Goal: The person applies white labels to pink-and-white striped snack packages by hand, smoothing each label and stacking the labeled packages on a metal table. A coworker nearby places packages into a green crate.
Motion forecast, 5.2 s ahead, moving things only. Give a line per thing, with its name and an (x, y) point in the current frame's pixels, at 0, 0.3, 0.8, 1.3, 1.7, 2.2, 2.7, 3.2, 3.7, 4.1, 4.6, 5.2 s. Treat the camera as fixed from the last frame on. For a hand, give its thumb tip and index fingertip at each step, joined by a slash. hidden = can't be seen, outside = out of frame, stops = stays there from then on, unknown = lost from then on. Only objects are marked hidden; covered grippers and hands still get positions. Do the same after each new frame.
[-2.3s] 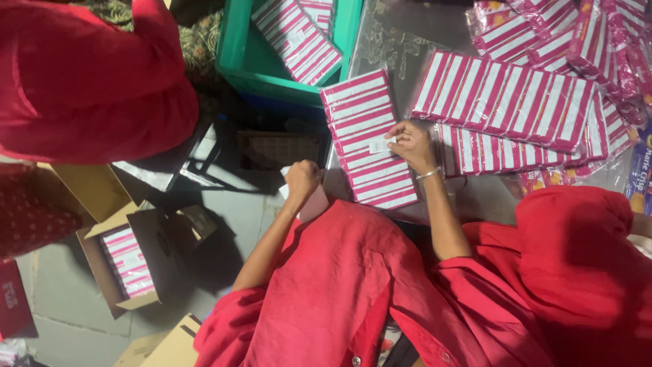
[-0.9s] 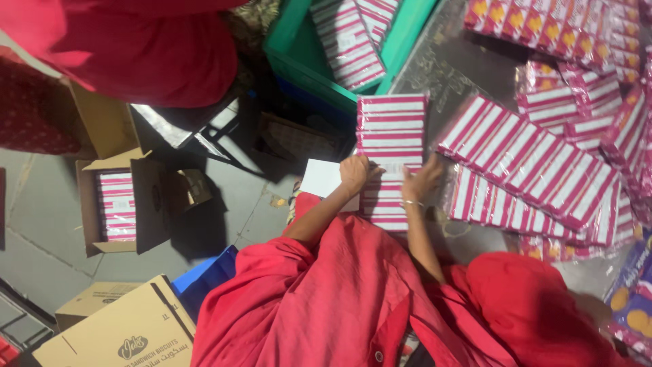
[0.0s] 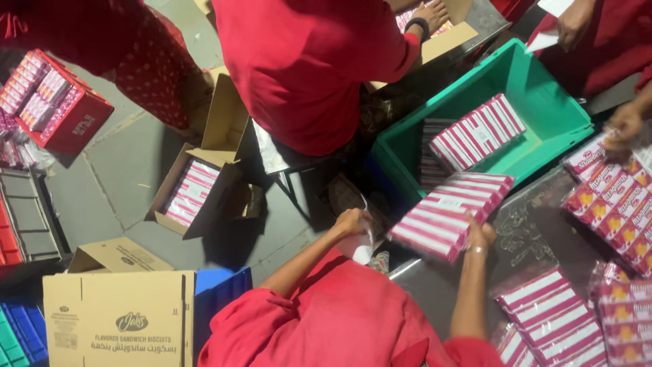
white barcode label sheet: (359, 243) (356, 217) (411, 202) (411, 218) (413, 205) (428, 222) (481, 252) (484, 262) (471, 258) (459, 263) (456, 266) (465, 263)
pink-and-white striped snack package: (451, 214) (472, 166) (472, 166) (472, 166) hidden hidden hidden hidden hidden hidden hidden hidden
pink-and-white striped snack package: (555, 324) (555, 324) (534, 338) (473, 283) (460, 262) (432, 284) (464, 274) stops
small white barcode label: (451, 203) (462, 185) (478, 158) (478, 158) hidden hidden hidden hidden hidden hidden hidden hidden
small white barcode label: hidden hidden hidden hidden hidden hidden hidden hidden hidden hidden (482, 270) (510, 270)
left hand: (365, 232)/(371, 220) (355, 221)/(362, 206) (405, 207)/(419, 196) (409, 218)/(424, 209) (402, 222)/(419, 216) (417, 224)/(439, 216) (465, 261)/(486, 249) (467, 263)/(472, 262) (454, 258)/(456, 253) (458, 264)/(464, 261) (454, 261)/(467, 255) (434, 243)/(472, 247)
right hand: (467, 201)/(471, 204) (467, 211)/(480, 204) (497, 303)/(490, 306) (452, 270)/(448, 267) (426, 247)/(423, 241) (442, 290)/(464, 309) (498, 287)/(506, 268) (485, 272)/(506, 268) (491, 266)/(493, 260) (485, 262)/(488, 263) (487, 270)/(491, 265) (528, 269)/(523, 268)

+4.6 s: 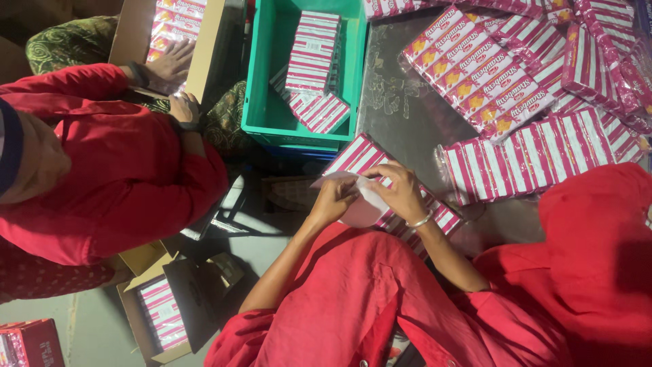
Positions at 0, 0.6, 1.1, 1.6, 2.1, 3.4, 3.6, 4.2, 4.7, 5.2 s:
white barcode label sheet: (358, 200) (358, 192) (286, 242) (341, 239) (349, 236) (325, 242) (305, 239) (279, 191) (296, 174) (279, 154)
pink-and-white striped snack package: (392, 194) (392, 194) (392, 194) (392, 194) (392, 194) (372, 189) (365, 160) (314, 115) stops
pink-and-white striped snack package: hidden hidden hidden hidden hidden hidden hidden hidden (552, 134) (508, 89)
small white barcode label: (367, 186) (384, 161) (384, 183) (375, 215) (381, 205) (373, 203) (362, 174) hidden hidden hidden
left hand: (358, 194)/(361, 180) (328, 205)/(350, 177) (301, 208)/(302, 208) (371, 217)/(365, 223) (374, 210)/(372, 217) (329, 223)/(326, 211) (300, 228)/(300, 215) (279, 205)/(270, 180) (296, 183)/(293, 158) (294, 171)/(291, 145)
right hand: (369, 183)/(368, 175) (391, 148)/(389, 149) (400, 180)/(395, 177) (383, 207)/(377, 208) (384, 203)/(384, 193) (366, 238)/(365, 205) (347, 206)/(353, 176) (383, 104)/(412, 91) (492, 126)/(499, 134) (476, 128)/(498, 121)

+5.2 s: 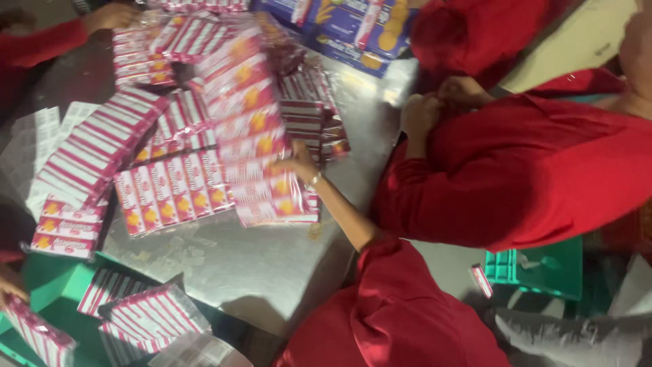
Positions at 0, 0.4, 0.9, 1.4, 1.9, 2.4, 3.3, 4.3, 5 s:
white barcode label sheet: (202, 354) (197, 346) (263, 314) (285, 281) (292, 339) (307, 342) (292, 343) (277, 346) (321, 314)
pink-and-white striped snack package: (250, 127) (309, 269) (318, 237) (307, 227) stops
small white barcode label: hidden hidden hidden hidden hidden hidden hidden (276, 308) (291, 286)
left hand: (228, 343)/(202, 332) (207, 344)/(168, 339) (270, 337)/(225, 313) (302, 328)/(282, 298) (300, 332)/(294, 319) (303, 334)/(299, 328) (303, 336)/(298, 327) (263, 352)/(256, 341) (304, 270)/(309, 279)
right hand: (275, 160)/(279, 137) (325, 281)/(309, 271) (316, 283)/(306, 265) (296, 273)/(284, 236) (298, 348)/(290, 345) (298, 339)/(296, 340) (304, 347)/(300, 335) (292, 278)/(290, 279) (304, 261)/(298, 263)

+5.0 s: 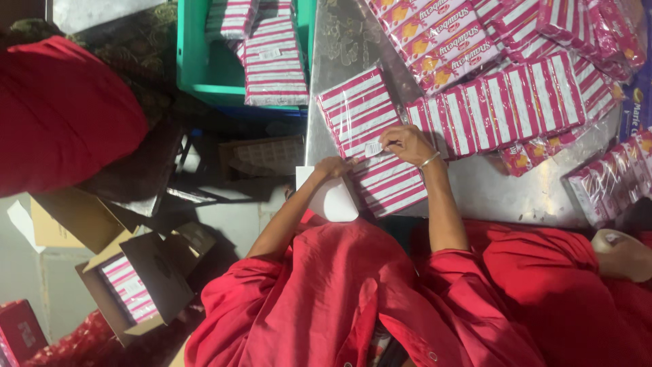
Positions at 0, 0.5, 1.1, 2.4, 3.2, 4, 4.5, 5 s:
white barcode label sheet: (327, 196) (321, 204) (328, 196) (280, 204) (228, 125) (343, 140) (327, 177) (321, 163)
pink-and-white striped snack package: (373, 141) (373, 141) (373, 141) (266, 66) (257, 60) stops
pink-and-white striped snack package: (430, 33) (430, 33) (430, 33) (430, 33) (383, 103) (322, 152) stops
small white barcode label: (374, 148) (370, 141) (363, 155) hidden (261, 33) hidden hidden hidden
left hand: (357, 159)/(345, 169) (349, 175)/(342, 173) (365, 153)/(350, 169) (271, 190)/(268, 183) (245, 155)/(233, 119) (327, 176)/(331, 140) (330, 184)/(333, 162) (332, 188)/(331, 163)
right hand: (389, 148)/(385, 144) (386, 138)/(383, 136) (378, 147)/(372, 149) (261, 93)/(265, 56) (367, 126)/(368, 94) (365, 147)/(389, 113) (351, 177)/(355, 168) (336, 187)/(337, 184)

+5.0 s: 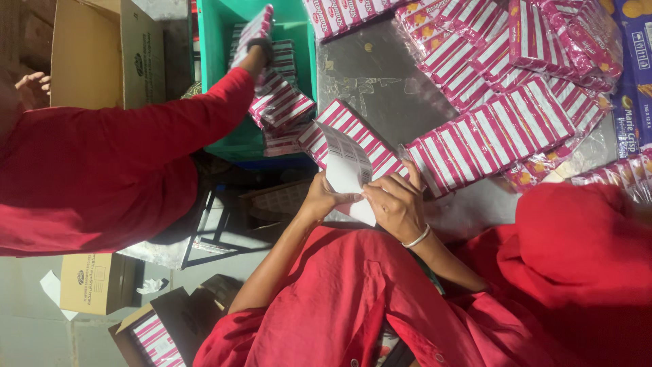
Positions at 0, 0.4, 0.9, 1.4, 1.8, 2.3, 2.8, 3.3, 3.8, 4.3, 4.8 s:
white barcode label sheet: (348, 173) (350, 187) (351, 181) (354, 185) (370, 180) (360, 183) (351, 198) (352, 196) (350, 192) (282, 201) (298, 215)
small white barcode label: hidden hidden hidden hidden hidden hidden hidden hidden hidden (396, 130) (369, 151)
left hand: (359, 198)/(357, 176) (359, 196)/(357, 176) (360, 197)/(356, 170) (356, 200)/(354, 176) (352, 195)/(303, 156) (352, 189)/(352, 175) (353, 193)/(357, 192) (351, 196)/(359, 187) (353, 195)/(343, 165) (279, 193)/(289, 183) (333, 186)/(332, 184)
right hand: (365, 192)/(365, 188) (364, 195)/(367, 188) (365, 194)/(370, 189) (385, 180)/(388, 163) (388, 179)/(380, 164) (383, 158)/(378, 148) (360, 185)/(358, 178) (362, 186)/(360, 174) (361, 179)/(361, 174) (416, 133)/(414, 127) (372, 152)/(368, 138)

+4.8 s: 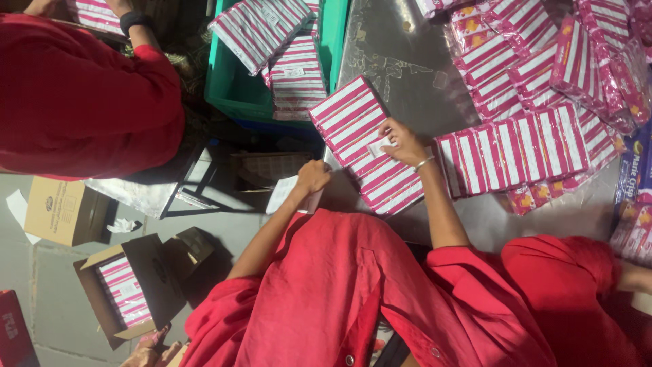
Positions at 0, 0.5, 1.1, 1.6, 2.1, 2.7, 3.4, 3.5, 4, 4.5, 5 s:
white barcode label sheet: (291, 196) (324, 194) (321, 194) (318, 195) (308, 192) (364, 178) (405, 214) (410, 214) (388, 213) (385, 226) (385, 216)
pink-and-white striped snack package: (368, 146) (368, 146) (368, 146) (367, 147) (354, 97) (345, 111) (345, 111) (345, 111) hidden hidden hidden
pink-and-white striped snack package: (509, 151) (509, 151) (509, 151) (509, 151) (509, 151) (545, 205) (588, 280) stops
small white barcode label: (379, 148) (368, 156) (368, 162) (368, 151) hidden hidden hidden hidden hidden hidden hidden
left hand: (333, 174)/(331, 172) (364, 162)/(353, 166) (358, 164)/(350, 162) (337, 165)/(325, 176) (313, 184)/(304, 183) (356, 170)/(356, 173) (391, 214)/(395, 202) (388, 219)/(391, 212) (383, 218)/(388, 210) stops
right hand: (382, 150)/(381, 134) (373, 154)/(369, 138) (377, 153)/(398, 126) (370, 164)/(404, 132) (358, 97)/(388, 74) (468, 209)/(485, 202) (424, 204)/(452, 186) (431, 204)/(457, 191) (403, 218)/(404, 209) (403, 216)/(400, 214) (404, 212)/(402, 210)

